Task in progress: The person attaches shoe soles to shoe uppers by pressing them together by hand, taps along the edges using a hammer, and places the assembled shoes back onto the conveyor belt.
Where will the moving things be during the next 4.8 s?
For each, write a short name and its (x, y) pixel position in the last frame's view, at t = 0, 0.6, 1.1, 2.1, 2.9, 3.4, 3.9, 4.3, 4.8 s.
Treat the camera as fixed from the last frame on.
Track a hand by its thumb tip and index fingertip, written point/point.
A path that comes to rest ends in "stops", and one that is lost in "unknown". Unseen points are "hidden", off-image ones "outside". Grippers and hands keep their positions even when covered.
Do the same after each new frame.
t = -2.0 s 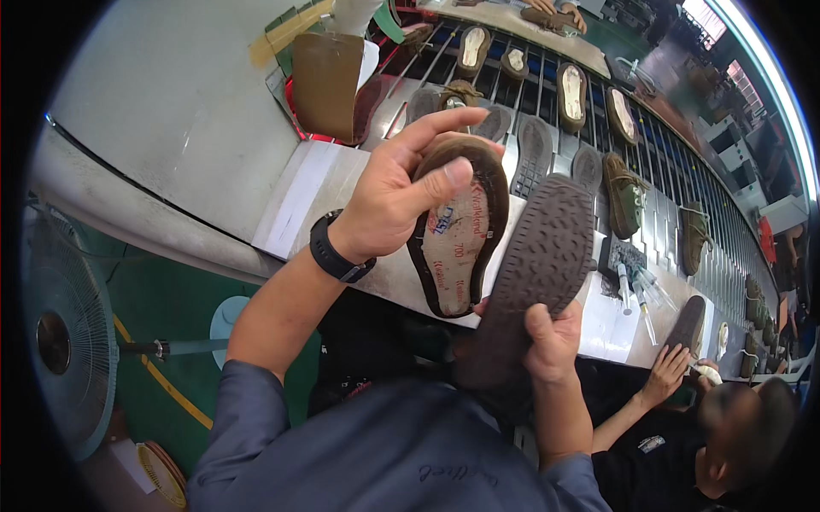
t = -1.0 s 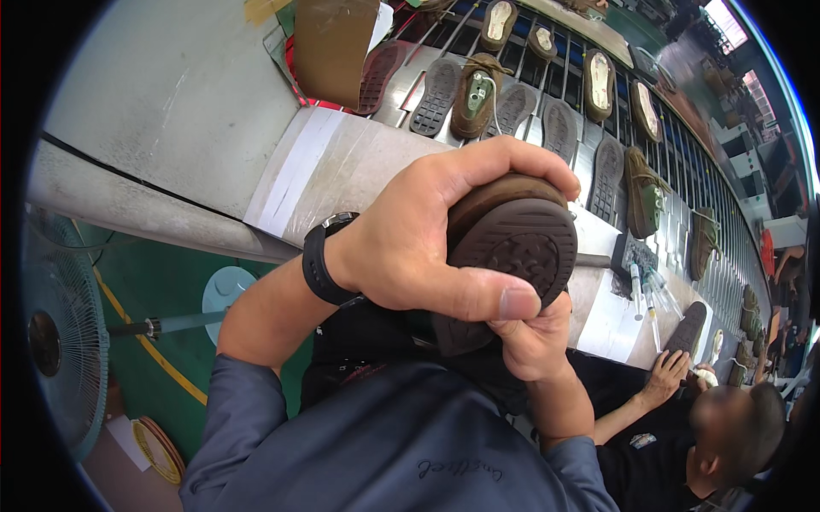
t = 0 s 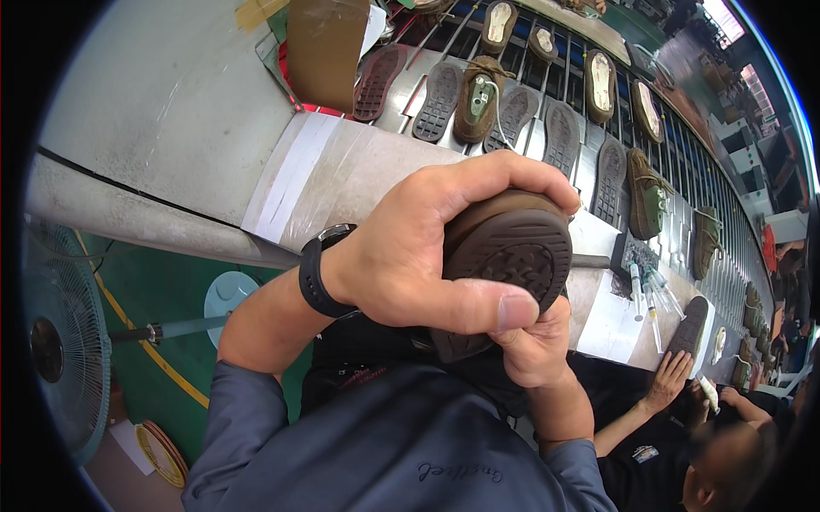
brown suede moccasin upper on green last: (489, 211) (480, 215) (475, 212) (458, 227) (388, 203) (360, 207) (344, 205) (345, 210) (399, 205)
dark brown rubber sole: (506, 269) (537, 228) (541, 217) (527, 212) (377, 262) (340, 263) (327, 256) (327, 263) (384, 251)
left hand: (517, 323)/(552, 195) (523, 90)/(567, 118) (517, 74)/(567, 110) (533, 152)/(553, 96) (329, 231)/(373, 167) (300, 190)/(331, 171) (298, 190)/(303, 177) (309, 210)/(303, 204) (364, 253)/(362, 215)
right hand: (485, 313)/(476, 284) (555, 234)/(517, 203) (553, 226)/(523, 197) (546, 211)/(524, 185) (405, 284)/(419, 277) (373, 283)/(389, 270) (357, 265)/(378, 258) (353, 260)/(378, 255) (418, 249)/(423, 234)

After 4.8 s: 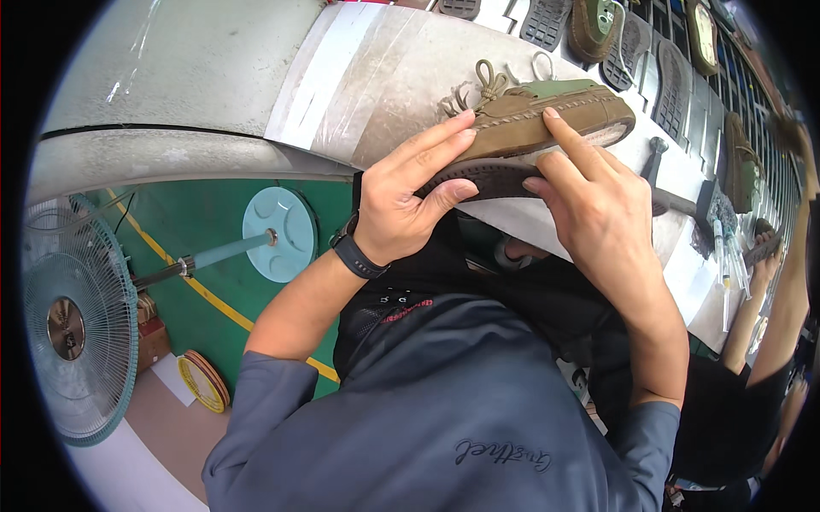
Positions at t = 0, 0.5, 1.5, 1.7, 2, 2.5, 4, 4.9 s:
brown suede moccasin upper on green last: (525, 122) (524, 119) (495, 119) (526, 83) (506, 7) (511, 29) (474, 73) (454, 62)
dark brown rubber sole: (502, 179) (502, 177) (546, 169) (595, 131) (575, 112) (570, 95) (530, 56) (509, 35)
left hand: (477, 180)/(473, 130) (470, 161)/(468, 134) (599, 100)/(596, 59) (597, 47)/outside (569, 53)/outside (573, 212)/outside outside outside
right hand: (541, 181)/(554, 165) (531, 170)/(549, 162) (644, 179)/(665, 157) (656, 103)/(698, 81) (486, 140)/(615, 110) (513, 151)/(586, 68) (520, 63)/outside (492, 64)/outside

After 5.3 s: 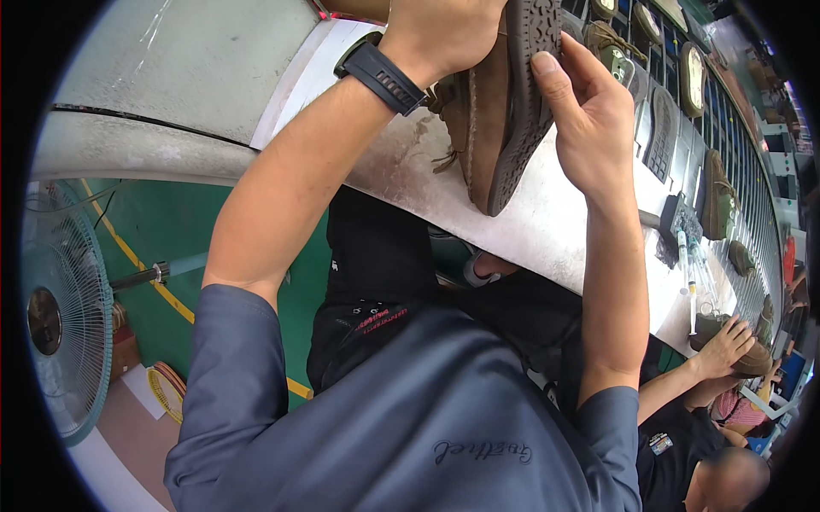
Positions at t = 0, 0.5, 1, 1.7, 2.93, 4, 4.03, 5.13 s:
brown suede moccasin upper on green last: (484, 109) (478, 114) (463, 125) (464, 128) (455, 12) (382, 135) (375, 139) (439, 169)
dark brown rubber sole: (529, 102) (516, 107) (502, 119) (501, 122) (514, 80) (395, 210) (388, 214) (443, 209)
left hand: outside outside outside outside (492, 45)/outside (333, 216)/(364, 159) (329, 217)/(356, 166) (418, 229)/(423, 170)
right hand: (532, 55)/(543, 26) (512, 56)/(538, 33) (498, 84)/(518, 62) (482, 87)/(512, 64) (475, 111)/(566, 35) (426, 215)/(459, 187) (419, 222)/(452, 192) (464, 203)/(461, 183)

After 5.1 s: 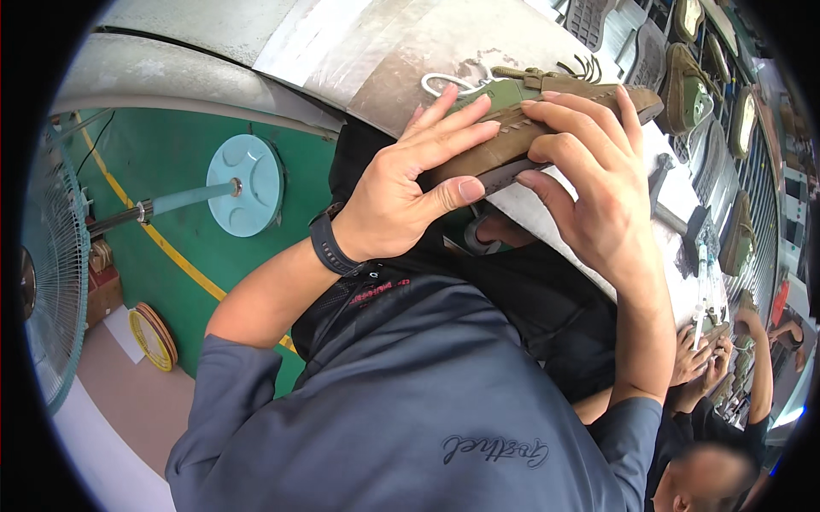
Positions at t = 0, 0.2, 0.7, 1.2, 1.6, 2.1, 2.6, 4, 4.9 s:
brown suede moccasin upper on green last: (519, 128) (518, 123) (527, 106) (569, 113) (574, 106) (568, 116) (578, 109) (577, 113) (562, 116)
dark brown rubber sole: (515, 173) (515, 170) (517, 181) (590, 138) (597, 132) (590, 141) (587, 141) (574, 152) (556, 163)
left hand: (484, 190)/(496, 125) (487, 181)/(500, 123) (502, 178)/(509, 123) (552, 194)/(575, 81) (543, 182)/(580, 77) (536, 174)/(577, 72) (537, 178)/(581, 76) (555, 173)/(578, 66) (569, 206)/(574, 65)
right hand: (535, 172)/(545, 150) (532, 170)/(543, 149) (529, 164)/(542, 144) (659, 61)/(646, 54) (642, 30)/(614, 34) (628, 37)/(620, 36) (642, 43)/(650, 44) (626, 58)/(631, 44) (593, 49)/(598, 36)

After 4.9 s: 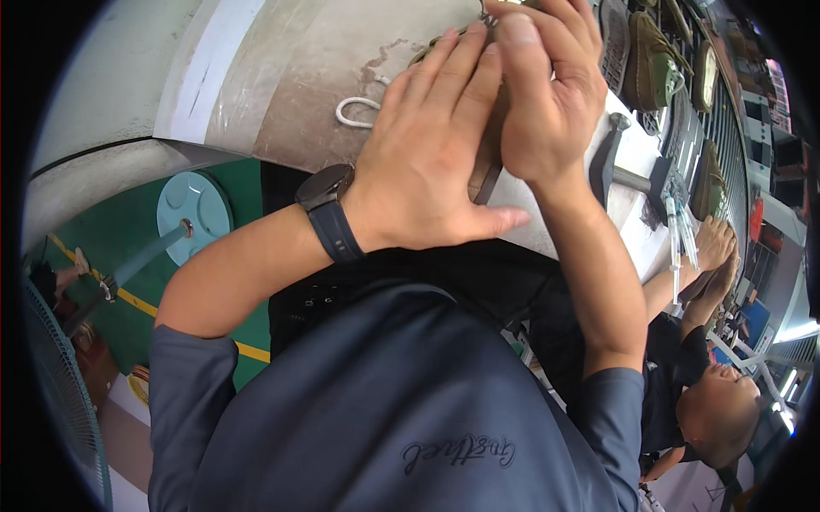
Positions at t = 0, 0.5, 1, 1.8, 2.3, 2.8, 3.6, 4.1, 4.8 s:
brown suede moccasin upper on green last: (493, 115) (502, 114) (509, 106) (501, 105) (516, 91) (522, 99) (520, 83) (531, 85) (531, 88)
dark brown rubber sole: (493, 173) (512, 159) (531, 127) (532, 111) (544, 99) (550, 96) (547, 93) (559, 89) (558, 92)
black cobbler's hammer: (611, 173) (611, 173) (611, 173) (604, 194) (598, 243) (639, 186) (696, 69) (695, 43) (712, 77)
left hand: (516, 209)/(502, 50) (516, 164)/(482, 38) (499, 126)/(486, 48) (519, 172)/(484, 21) (517, 196)/(513, 31) (534, 145)/outside (531, 125)/outside (536, 133)/outside (540, 125)/outside
right hand: (524, 31)/(529, 6) (496, 29)/(517, 27) (560, 94)/(574, 34) (602, 197)/(597, 159) (549, 194)/(560, 159) (586, 138)/(591, 109) (653, 22)/(636, 14) outside (646, 41)/(632, 18)

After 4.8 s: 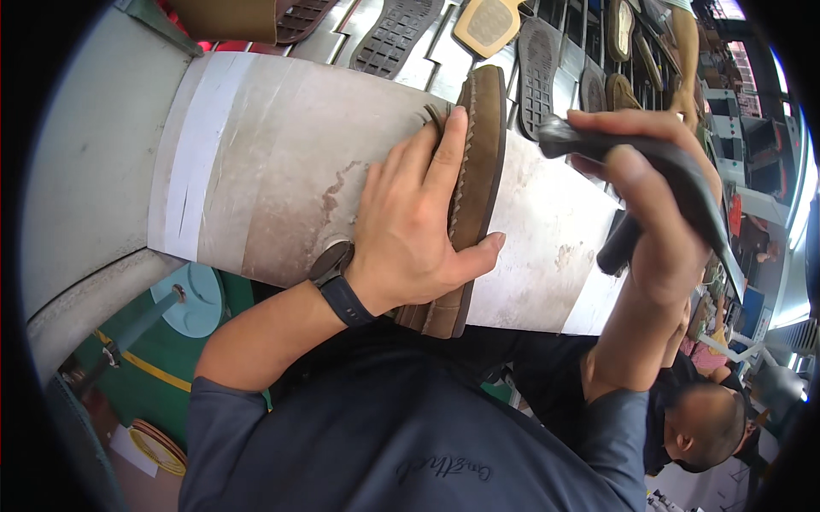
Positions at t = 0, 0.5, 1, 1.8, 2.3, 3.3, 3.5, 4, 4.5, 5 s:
brown suede moccasin upper on green last: (468, 198) (449, 227) (461, 233) (444, 330) (454, 320) (597, 358) (579, 370) (538, 273) (555, 288) (541, 275)
dark brown rubber sole: (493, 198) (483, 221) (492, 239) (475, 326) (480, 322) (622, 362) (610, 376) (573, 267) (580, 291) (569, 282)
black cobbler's hammer: (647, 173) (569, 330) (541, 346) (555, 330) (577, 312) (675, 403) (660, 395) (579, 382) (581, 382) (610, 345)
left hand: (481, 226)/(450, 101) (478, 198)/(450, 111) (501, 217)/(464, 124) (431, 359)/(467, 256) (434, 362)/(463, 256) (577, 370)/(674, 313) (573, 385)/(647, 347) (535, 335)/(562, 334) (556, 331)/(573, 325) (543, 326)/(557, 326)
right hand: (570, 157)/(561, 120) (525, 317)/(537, 282) (508, 339)/(512, 312) (557, 325)/(549, 300) (551, 316)/(550, 294) (681, 466)/(703, 397) (657, 454)/(667, 394) (560, 392)/(565, 368) (573, 377)/(581, 364) (594, 355)/(597, 335)

